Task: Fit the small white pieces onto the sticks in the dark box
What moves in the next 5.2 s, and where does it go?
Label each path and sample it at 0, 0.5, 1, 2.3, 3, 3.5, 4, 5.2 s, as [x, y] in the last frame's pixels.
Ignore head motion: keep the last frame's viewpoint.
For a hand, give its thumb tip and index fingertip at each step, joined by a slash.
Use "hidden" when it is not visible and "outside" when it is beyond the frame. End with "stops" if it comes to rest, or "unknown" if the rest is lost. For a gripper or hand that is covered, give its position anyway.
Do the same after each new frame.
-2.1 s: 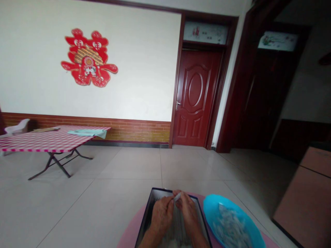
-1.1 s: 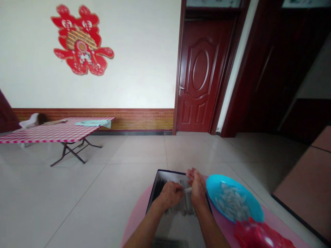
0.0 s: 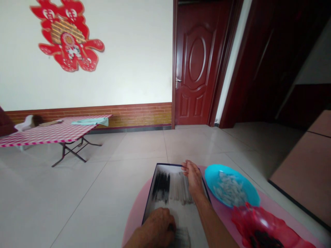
translucent pen barrel: hidden hidden [173, 172] [166, 166] [164, 164] [163, 164] [164, 162] [162, 165]
left hand: [168, 234]/[176, 234] [185, 199]/[182, 186] [176, 183]/[179, 188] [165, 171]/[165, 163] [164, 168]/[162, 160] [163, 168]/[162, 160] [165, 168]/[162, 160] [164, 163]/[161, 165]

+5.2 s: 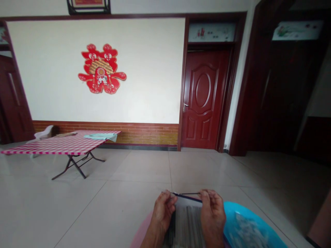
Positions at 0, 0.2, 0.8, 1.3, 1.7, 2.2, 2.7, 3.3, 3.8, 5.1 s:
translucent pen barrel: [169, 195] [170, 195] [171, 197] [172, 199] [172, 198] [171, 199] [179, 200] [180, 202] [178, 199] [176, 198]
left hand: [171, 192]/[168, 194] [171, 193]/[168, 194] [175, 196]/[171, 195] [182, 198]/[180, 196] [182, 197]/[182, 195] [182, 197]/[183, 197] [185, 201]/[184, 199] [185, 204]/[186, 197] [181, 201]/[182, 194] [180, 196]/[180, 194]
right hand: [205, 192]/[206, 192] [207, 192]/[208, 193] [204, 193]/[205, 193] [192, 195]/[190, 194] [188, 196]/[186, 193] [187, 196]/[185, 192] [198, 197]/[196, 194] [188, 199]/[186, 197] [208, 197]/[202, 193] [221, 207]/[217, 207]

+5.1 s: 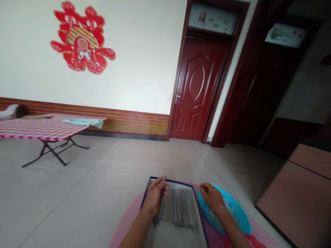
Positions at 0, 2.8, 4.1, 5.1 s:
translucent pen barrel: [162, 182] [167, 186] [159, 193] [159, 194]
left hand: [166, 180]/[166, 178] [174, 186]/[175, 184] [168, 190]/[172, 188] [168, 190]/[171, 189]
right hand: [200, 188]/[197, 188] [175, 182]/[172, 180] [174, 184]/[172, 189] [175, 185]/[173, 189]

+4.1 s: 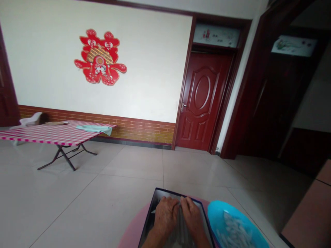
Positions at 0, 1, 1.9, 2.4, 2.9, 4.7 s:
right hand: [182, 198]/[180, 204] [183, 200]/[181, 204] [182, 201]/[181, 209] [183, 200]/[181, 208] [182, 201]/[181, 208] [168, 220]/[166, 225]

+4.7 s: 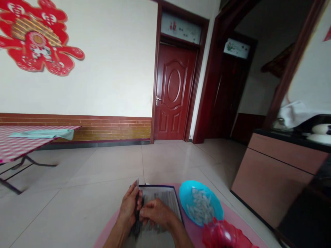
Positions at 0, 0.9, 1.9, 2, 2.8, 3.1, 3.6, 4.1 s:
translucent pen barrel: hidden [144, 191] [148, 195] [148, 195] [149, 198] stops
right hand: [142, 213]/[140, 218] [200, 210]/[198, 210] [157, 186]/[158, 184] [155, 188]/[156, 184] [153, 187]/[151, 184] stops

